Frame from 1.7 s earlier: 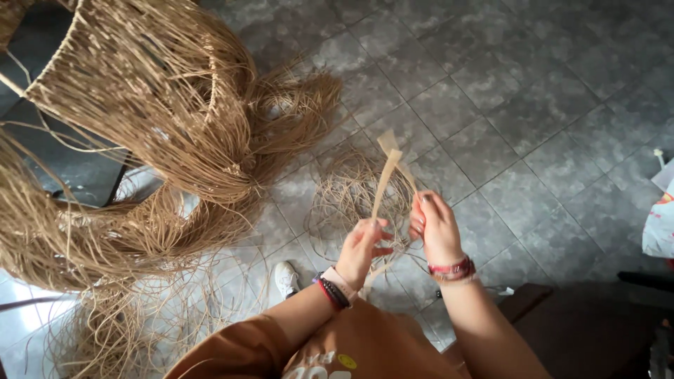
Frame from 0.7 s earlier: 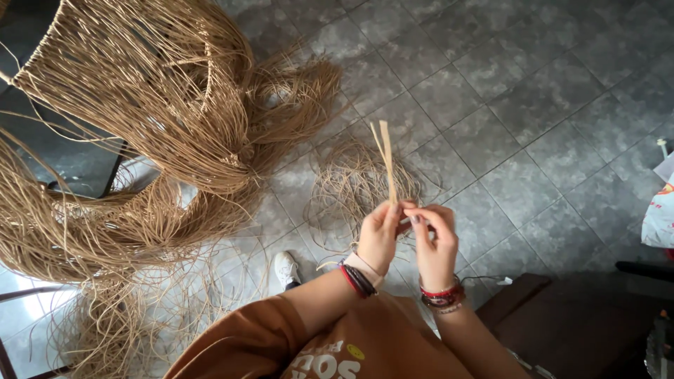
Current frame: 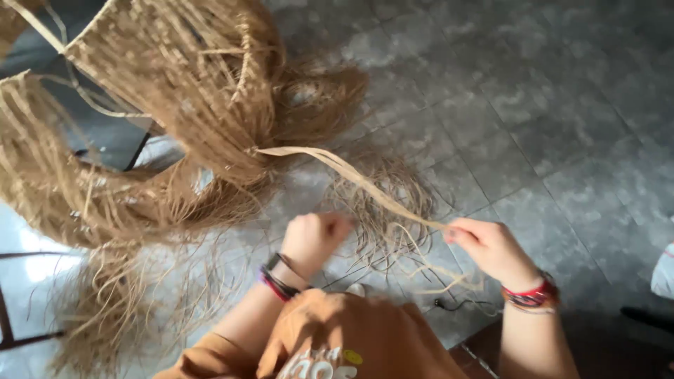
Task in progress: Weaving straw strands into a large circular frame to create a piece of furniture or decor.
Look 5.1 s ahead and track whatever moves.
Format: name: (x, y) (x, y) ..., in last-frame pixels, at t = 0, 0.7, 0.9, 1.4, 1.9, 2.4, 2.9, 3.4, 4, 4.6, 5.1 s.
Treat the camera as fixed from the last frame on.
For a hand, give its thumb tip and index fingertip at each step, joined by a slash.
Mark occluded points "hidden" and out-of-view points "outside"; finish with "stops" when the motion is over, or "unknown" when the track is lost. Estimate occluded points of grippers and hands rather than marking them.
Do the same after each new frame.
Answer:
long tan straw strand: (405, 214) (278, 181) (224, 166) (196, 113) (142, 128) (91, 145) (76, 130) (87, 126) (98, 112) (18, 61) (77, 81)
left hand: (355, 226)/(348, 228) (259, 220)/(233, 161) (187, 195)/(194, 196) (168, 182)/(140, 146) (140, 143)/(85, 105) (87, 166)/(90, 165) (77, 150)/(76, 148) (35, 205)/(49, 209) (50, 197)/(67, 205) (58, 73)/(42, 49) (112, 91)/(93, 84)
right hand: (454, 236)/(444, 238) (303, 181)/(298, 184) (253, 156)/(253, 164) (166, 166)/(181, 168) (156, 119)/(165, 119) (135, 44)/(123, 56) (83, 116)/(79, 125) (136, 56)/(152, 64) (159, 52)/(165, 54) (14, 25)/(14, 35) (67, 66)/(73, 67)

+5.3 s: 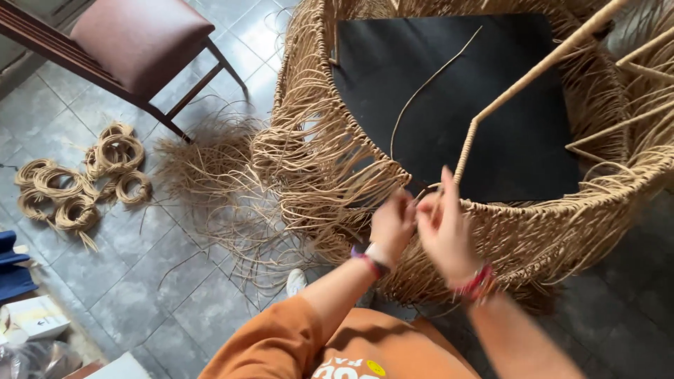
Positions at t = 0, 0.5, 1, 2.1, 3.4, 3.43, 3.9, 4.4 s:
long tan straw strand: (417, 196) (438, 213) (430, 219) (413, 225) (415, 215) (415, 215) (408, 233) (411, 213)
left hand: (415, 209)/(411, 205) (431, 216)/(430, 214) (424, 246)/(427, 233) (417, 264)/(413, 262) (417, 239)/(416, 241) (418, 242)/(417, 246) (405, 291)/(401, 295) (418, 263)/(420, 260)
right hand: (422, 215)/(439, 171) (433, 239)/(438, 240) (439, 234)/(430, 235) (419, 218)/(416, 220) (421, 227)/(413, 216) (421, 227)/(413, 217) (422, 230)/(408, 226) (416, 227)/(403, 222)

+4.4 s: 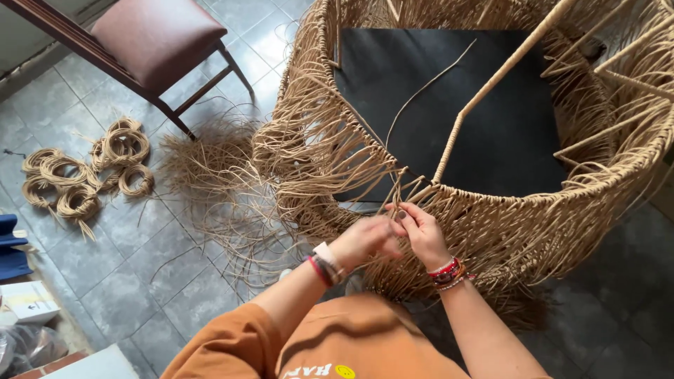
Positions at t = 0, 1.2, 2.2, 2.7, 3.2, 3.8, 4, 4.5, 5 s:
long tan straw strand: (396, 202) (366, 220) (394, 202) (391, 209) (393, 194) (304, 217) (297, 224) hidden hidden
left hand: (401, 253)/(403, 250) (319, 255)/(319, 255) (378, 94)/(375, 117) (373, 186)/(394, 199) (386, 205)/(391, 215) (239, 222)/(241, 224) (242, 224)/(234, 229) outside outside
right hand: (399, 213)/(387, 208) (387, 200)/(373, 193) (400, 227)/(390, 231) (383, 243)/(374, 248) (402, 174)/(403, 171) (396, 227)/(405, 205) (369, 324)/(382, 305) outside outside

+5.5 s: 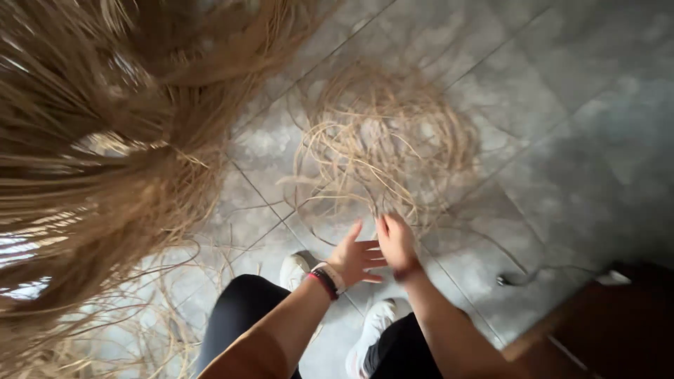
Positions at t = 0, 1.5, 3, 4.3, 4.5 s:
long tan straw strand: (377, 200) outside hidden hidden hidden
left hand: (361, 218)/(380, 244) (615, 231)/(589, 216) unknown

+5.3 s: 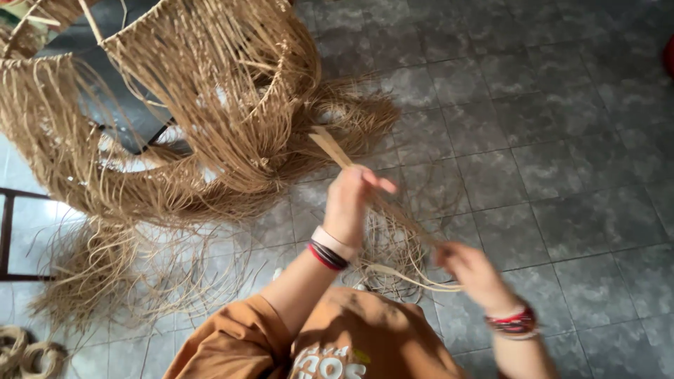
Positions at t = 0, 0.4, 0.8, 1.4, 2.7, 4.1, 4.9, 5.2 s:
long tan straw strand: (405, 221) (385, 238) (300, 200) (174, 190) (110, 108) (120, 70) (107, 52) (113, 65)
left hand: (358, 172)/(374, 185) (351, 229)/(339, 220) (203, 235)/(200, 233) (101, 230)/(93, 226) (78, 129)/(80, 123) (136, 87)/(139, 89) (110, 57)/(94, 50) (115, 74)/(107, 67)
right hand: (446, 260)/(433, 255) (423, 240)/(413, 240) (397, 190)/(389, 196) (231, 173)/(239, 185) (141, 95)/(145, 103) (105, 59)/(87, 40) (124, 60)/(117, 58) (134, 76)/(136, 84)

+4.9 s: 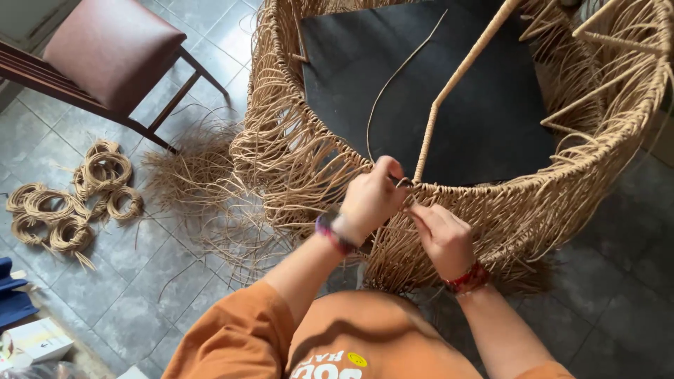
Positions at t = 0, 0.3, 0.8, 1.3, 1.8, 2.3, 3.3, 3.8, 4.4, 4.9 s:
long tan straw strand: (406, 189) (398, 203) (383, 219) (378, 232) (381, 222) (375, 237) (383, 215) (381, 223) (384, 215) (368, 240)
left hand: (403, 192)/(397, 178) (396, 232)/(396, 221) (382, 244)/(374, 248) (387, 265)/(386, 266) (404, 260)/(399, 258) (392, 279)/(387, 284) (392, 242)/(400, 244) (383, 266)/(378, 266) (393, 260)/(395, 251) (366, 272)/(359, 262)
right hand: (414, 214)/(411, 208) (403, 218)/(398, 228) (390, 217)/(386, 217) (387, 212)/(384, 214) (384, 213)/(380, 212) (388, 226)/(381, 215) (395, 204)/(374, 208) (394, 206)/(375, 208) (385, 221)/(372, 206) (378, 220)/(368, 205)

